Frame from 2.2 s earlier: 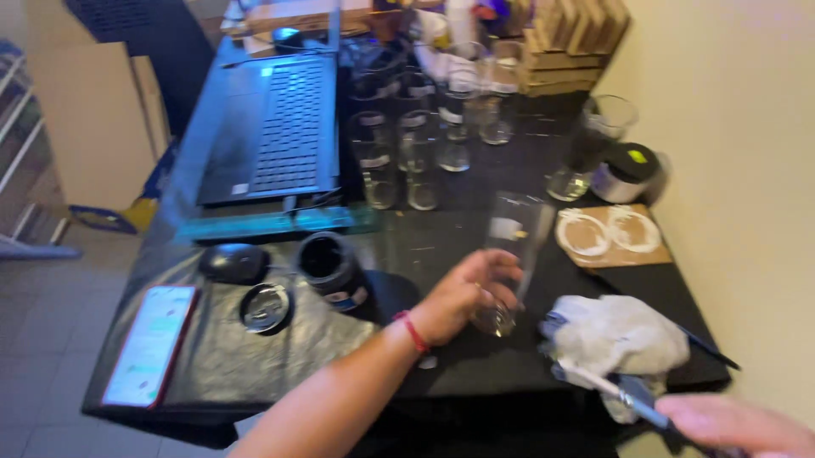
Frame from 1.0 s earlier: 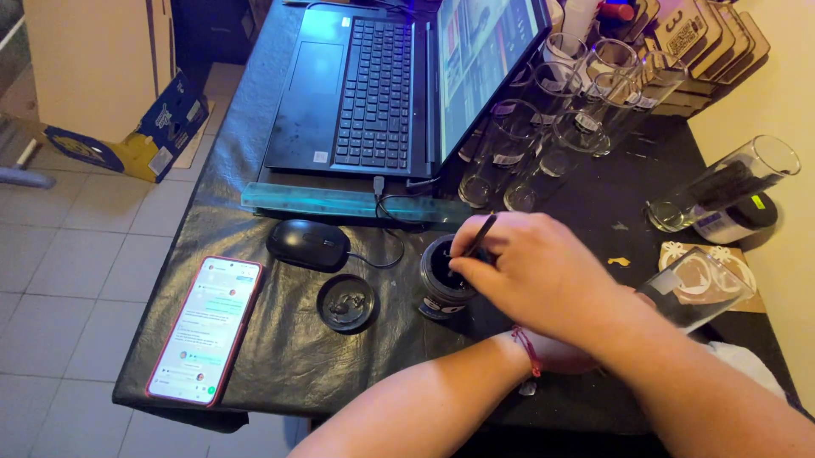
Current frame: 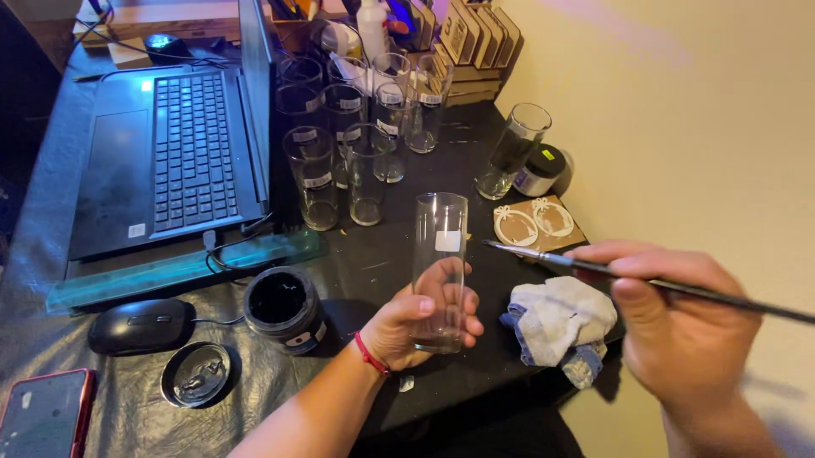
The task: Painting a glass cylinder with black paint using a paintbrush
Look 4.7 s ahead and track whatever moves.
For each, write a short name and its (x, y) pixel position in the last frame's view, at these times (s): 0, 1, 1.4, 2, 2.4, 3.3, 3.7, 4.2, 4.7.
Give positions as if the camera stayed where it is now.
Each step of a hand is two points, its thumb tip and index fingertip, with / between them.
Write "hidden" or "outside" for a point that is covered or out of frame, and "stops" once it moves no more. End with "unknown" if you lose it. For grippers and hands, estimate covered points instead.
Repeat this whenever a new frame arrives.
black-handled paintbrush: (643, 279) (553, 313) (584, 276) (590, 324) (604, 307) (620, 349) (639, 292) (593, 363) (631, 320)
tall clear drinking glass: (439, 272) (451, 273) (453, 275) (456, 279) (456, 283) (451, 289) stops
left hand: (435, 308)/(467, 274) (466, 308)/(463, 274) (462, 311)/(468, 274) (455, 317)/(474, 285) (448, 320)/(486, 293) (430, 320)/(484, 305) (431, 322)/(484, 309) (425, 315)/(477, 304) (427, 322)/(480, 308)
right hand: (621, 282)/(624, 268) (515, 300)/(514, 288) (540, 264)/(536, 255) (544, 311)/(544, 301) (557, 296)/(558, 284) (575, 347)/(575, 333) (598, 283)/(603, 272) (550, 343)/(554, 333) (603, 322)/(605, 310)

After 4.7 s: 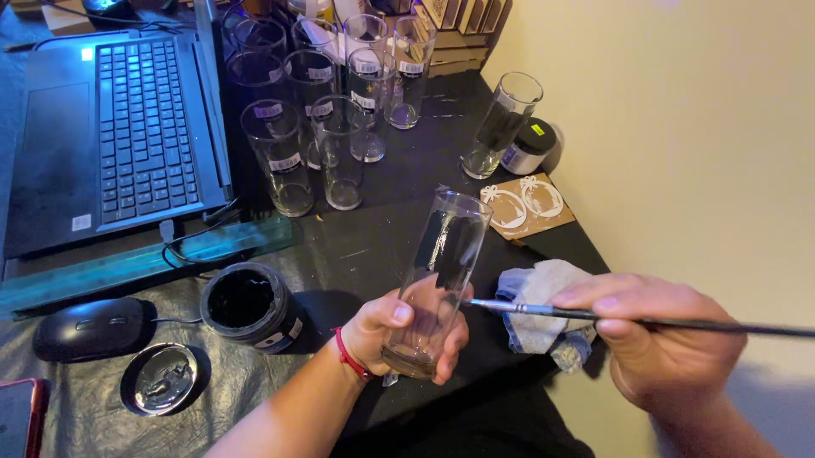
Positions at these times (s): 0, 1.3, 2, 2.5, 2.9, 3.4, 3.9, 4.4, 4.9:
black-handled paintbrush: (637, 319) (612, 327) (619, 302) (583, 329) (592, 331) (609, 349) (592, 311) (563, 312) (554, 333)
tall clear drinking glass: (437, 282) (453, 282) (456, 278) (456, 275) (460, 273) stops
left hand: (411, 320)/(468, 301) (445, 323)/(470, 289) (465, 323)/(465, 274) (460, 328)/(461, 255) (469, 325)/(462, 238) (471, 328)/(452, 234) (473, 323)/(445, 235) stops
right hand: (606, 321)/(607, 308) (567, 317)/(553, 305) (567, 289)/(564, 277) (540, 310)/(535, 303) (542, 322)/(537, 315) (546, 316)/(547, 316) (544, 290)/(540, 281) (520, 301)/(517, 291) (514, 325)/(506, 313)

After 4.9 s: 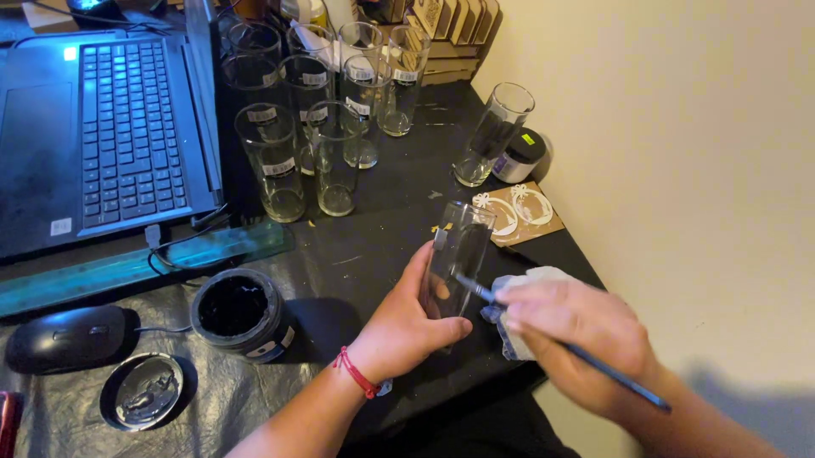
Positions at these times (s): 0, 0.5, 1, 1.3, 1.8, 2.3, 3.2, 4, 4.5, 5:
black-handled paintbrush: (554, 337) (570, 336) (592, 323) (624, 331) (647, 314) (646, 264) (670, 236) (662, 257) (646, 295) (659, 256)
tall clear drinking glass: (455, 272) (455, 278) (456, 283) (456, 281) (451, 281) (456, 287) (452, 295) (446, 295) (448, 296) (460, 300)
left hand: (469, 326)/(435, 242) (467, 327)/(462, 258) (462, 332)/(466, 271) (451, 328)/(463, 280) (435, 326)/(471, 307) (434, 333)/(474, 321) (409, 330)/(486, 302) (395, 322)/(474, 320) (402, 326)/(480, 318) (429, 344)/(459, 362)
right hand: (514, 329)/(506, 317) (527, 332)/(521, 319) (543, 326)/(532, 309) (563, 321)/(564, 316) (621, 323)/(619, 306) (589, 275)/(593, 265) (649, 237)/(648, 227) (656, 257)/(658, 245) (633, 302)/(634, 282) (651, 245)/(658, 240)

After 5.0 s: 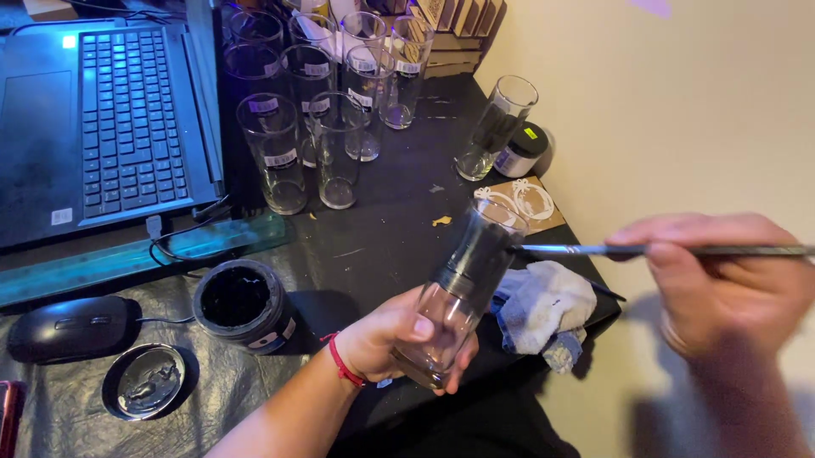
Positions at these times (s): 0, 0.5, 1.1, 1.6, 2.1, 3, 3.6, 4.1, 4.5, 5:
black-handled paintbrush: (662, 251) (658, 286) (677, 267) (640, 254) (662, 225) (600, 237) (657, 256) (699, 262) (671, 255) (684, 254)
tall clear drinking glass: (462, 293) (475, 296) (474, 287) (473, 276) (470, 275) (475, 284) (474, 285) (477, 300) (477, 300) (462, 300)
left hand: (431, 337)/(460, 354) (461, 349)/(485, 301) (473, 343)/(470, 289) (474, 339)/(460, 281) (470, 334)/(454, 274) (474, 342)/(471, 286) (475, 340)/(469, 280) (458, 355)/(482, 313) (442, 356)/(470, 361) (421, 343)/(489, 309)
right hand: (655, 239)/(662, 234) (595, 297)/(597, 287) (620, 265)/(623, 266) (573, 254)/(568, 249) (596, 223)/(593, 224) (588, 244)/(594, 232) (618, 247)/(624, 246) (658, 255)/(662, 252) (637, 254)/(639, 247) (648, 252)/(655, 245)

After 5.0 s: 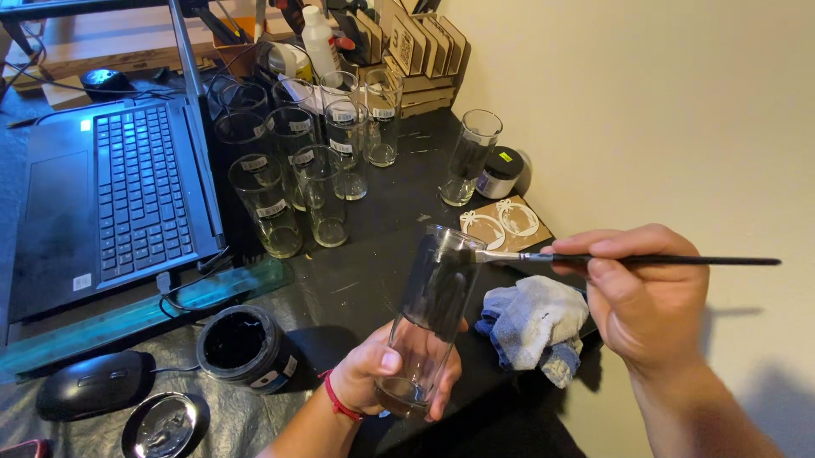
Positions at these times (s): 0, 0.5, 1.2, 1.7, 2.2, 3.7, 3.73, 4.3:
black-handled paintbrush: (624, 260) (622, 244) (701, 287) (646, 308) (590, 281) (558, 288) (555, 287) (336, 340)
tall clear drinking glass: (432, 322) (426, 323) (434, 303) (444, 268) (433, 176) stops
tall clear drinking glass: (322, 196) (322, 196) (322, 196) (322, 196) (322, 196) (372, 211) (378, 217) hidden
left hand: (400, 366)/(468, 328) (386, 364)/(464, 332) (423, 354)/(459, 355) (477, 322)/(445, 255) (452, 219)/(433, 180) (397, 239)/(358, 220) (403, 248)/(364, 227) (397, 281)/(396, 295)
right hand: (593, 261)/(599, 254) (611, 255)/(622, 239) (724, 289)/(728, 271) (658, 327)/(648, 319) (592, 300)/(579, 287) (553, 300)/(550, 292) (552, 302)/(546, 292) (290, 368)/(271, 358)

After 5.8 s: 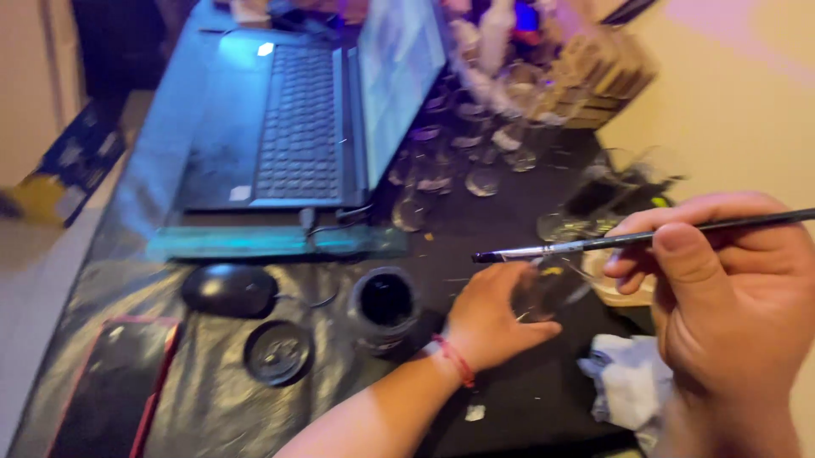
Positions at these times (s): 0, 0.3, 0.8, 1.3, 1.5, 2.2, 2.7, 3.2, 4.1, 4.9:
black-handled paintbrush: (643, 237) (799, 282) (772, 391) (682, 363) (678, 378) (765, 405) (761, 417) (770, 422) (791, 416) (814, 397)
tall clear drinking glass: (550, 288) (551, 299) (563, 299) (553, 301) (553, 297) (568, 309) (574, 316) (580, 320) (583, 326) (584, 330)
left hand: (555, 329)/(537, 274) (566, 339)/(550, 300) (558, 323)/(568, 307) (563, 334)/(552, 300) (563, 329)/(555, 302) (568, 346)/(567, 313) (565, 349)/(571, 324) (557, 350)/(585, 332) (549, 352)/(595, 341) (558, 358)/(594, 346)
right hand: (668, 226)/(673, 224) outside/(811, 274) (746, 380)/(744, 361) (657, 351)/(651, 332) (650, 366)/(648, 350) (710, 382)/(700, 367) (712, 397)/(705, 383) (729, 404)/(719, 389) (748, 396)/(736, 379) (765, 367)/(752, 353)

